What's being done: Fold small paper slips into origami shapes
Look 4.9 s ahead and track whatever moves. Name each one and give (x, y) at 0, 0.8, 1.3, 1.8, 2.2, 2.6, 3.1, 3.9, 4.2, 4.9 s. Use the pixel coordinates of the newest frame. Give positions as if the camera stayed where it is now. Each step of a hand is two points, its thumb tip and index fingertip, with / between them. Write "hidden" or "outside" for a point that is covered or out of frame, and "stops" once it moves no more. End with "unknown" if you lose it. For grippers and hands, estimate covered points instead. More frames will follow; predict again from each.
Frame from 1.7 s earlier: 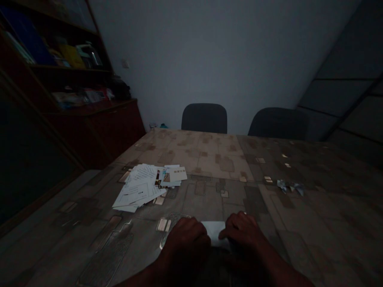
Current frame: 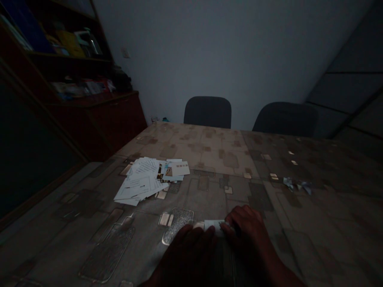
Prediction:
left hand: (217, 274)/(216, 241) (219, 278)/(216, 239) (219, 271)/(216, 241) (217, 273)/(215, 243) (206, 272)/(205, 242) (207, 268)/(206, 243) (205, 239)/(211, 237) (212, 225)/(215, 228) (207, 228)/(212, 232) (209, 219)/(213, 219)
right hand: (225, 225)/(228, 228) (225, 224)/(228, 228) (232, 222)/(230, 226) (228, 236)/(230, 247) (232, 235)/(233, 246) (224, 235)/(226, 245) (235, 235)/(234, 244) (226, 222)/(224, 228) (224, 225)/(223, 231) (232, 220)/(233, 227)

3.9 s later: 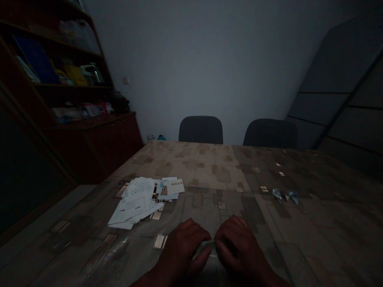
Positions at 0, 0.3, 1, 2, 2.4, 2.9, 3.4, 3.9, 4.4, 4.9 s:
white printed paper slip: (212, 246) (210, 250) (213, 243) (210, 248) (212, 242) (212, 246) (213, 254) (213, 252) (212, 250) (218, 249)
left hand: (206, 244)/(209, 247) (201, 247)/(206, 252) (202, 237)/(207, 236) (210, 240)/(202, 243) (206, 230)/(207, 226) (207, 233)/(206, 227) (206, 245)/(206, 238) (202, 247)/(207, 218) (194, 252)/(209, 227) outside/(212, 258)
right hand: (220, 239)/(218, 246) (218, 242)/(217, 249) (225, 236)/(227, 244) (229, 238)/(218, 231) (227, 240)/(220, 244) (219, 249)/(216, 243) (224, 243)/(217, 244) (227, 243)/(217, 246) (223, 252)/(214, 256) (223, 258)/(219, 257)

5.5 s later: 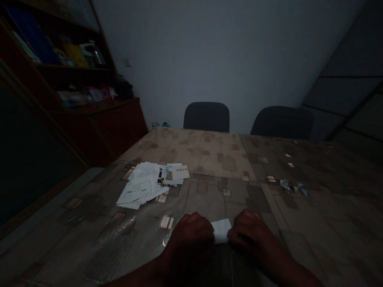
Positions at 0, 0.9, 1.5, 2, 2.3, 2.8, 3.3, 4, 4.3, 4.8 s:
left hand: (211, 241)/(210, 245) (215, 256)/(222, 241) (216, 258)/(221, 241) (215, 257)/(221, 241) (216, 257)/(220, 242) (215, 257)/(220, 243) (214, 262)/(214, 249) (212, 267)/(211, 246) (210, 268)/(211, 247) (207, 267)/(210, 246)
right hand: (227, 236)/(231, 243) (226, 226)/(233, 232) (226, 227)/(232, 231) (227, 226)/(231, 229) (233, 225)/(228, 226) (228, 236)/(229, 248) (237, 237)/(230, 239) (224, 234)/(226, 227) (237, 232)/(236, 224) (232, 231)/(229, 222)

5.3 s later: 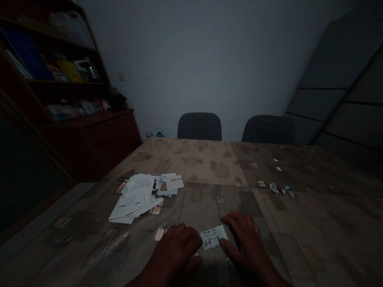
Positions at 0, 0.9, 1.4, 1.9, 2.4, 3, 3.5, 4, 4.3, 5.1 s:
white printed paper slip: (214, 237) (215, 240) (209, 235) (211, 230) (212, 231) (212, 229) (215, 233) (215, 235) (216, 239) (215, 241)
left hand: (197, 255)/(202, 246) (205, 251)/(209, 238) (200, 239)/(202, 234) (199, 232)/(198, 237) (200, 233)/(198, 238) (201, 234)/(199, 239) (200, 235)/(201, 239) (199, 234)/(200, 239) (200, 238)/(202, 242) (199, 236)/(205, 241)
right hand: (226, 240)/(221, 222) (223, 247)/(218, 232) (223, 238)/(221, 242) (228, 234)/(230, 238) (229, 232)/(229, 234) (227, 233)/(227, 236) (227, 236)/(226, 239) (229, 236)/(224, 240) (227, 239)/(219, 242) (223, 244)/(212, 240)

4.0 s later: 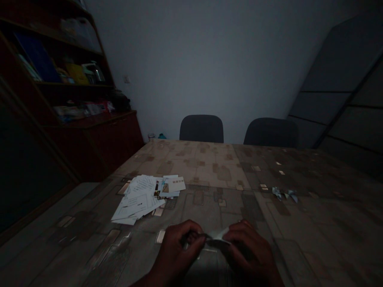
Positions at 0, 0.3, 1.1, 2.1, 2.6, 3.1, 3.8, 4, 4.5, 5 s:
white printed paper slip: (217, 239) (218, 243) (217, 245) (217, 237) (215, 241) (210, 231) (214, 231) (214, 234) stops
left hand: (201, 238)/(202, 243) (201, 242)/(204, 246) (201, 240)/(206, 245) (204, 241)/(205, 246) (210, 246)/(207, 252) (212, 240)/(204, 245) (207, 235)/(198, 244) (205, 236)/(201, 243) (205, 236)/(206, 242) (202, 233)/(204, 241)
right hand: (231, 240)/(225, 245) (229, 244)/(220, 246) (225, 249)/(214, 244) (224, 243)/(224, 244) (224, 243)/(223, 250) (228, 231)/(227, 238) (224, 237)/(228, 245) (226, 239)/(229, 246) stops

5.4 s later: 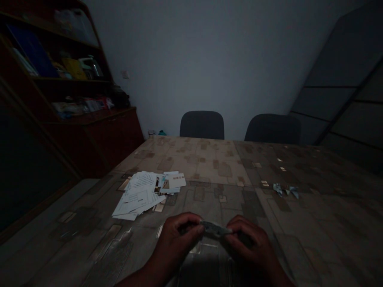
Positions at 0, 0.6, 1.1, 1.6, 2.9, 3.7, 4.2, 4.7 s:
left hand: (203, 228)/(202, 230) (206, 230)/(206, 217) (203, 230)/(207, 217) (205, 235)/(211, 224) (204, 231)/(205, 239) (208, 229)/(205, 207) (205, 229)/(202, 209) (204, 232)/(203, 221)
right hand: (227, 235)/(228, 242) (220, 237)/(215, 237) (227, 235)/(234, 245) (226, 232)/(224, 237) (221, 238)/(221, 242) (222, 231)/(224, 230) (231, 229)/(224, 219) (230, 241)/(223, 237)

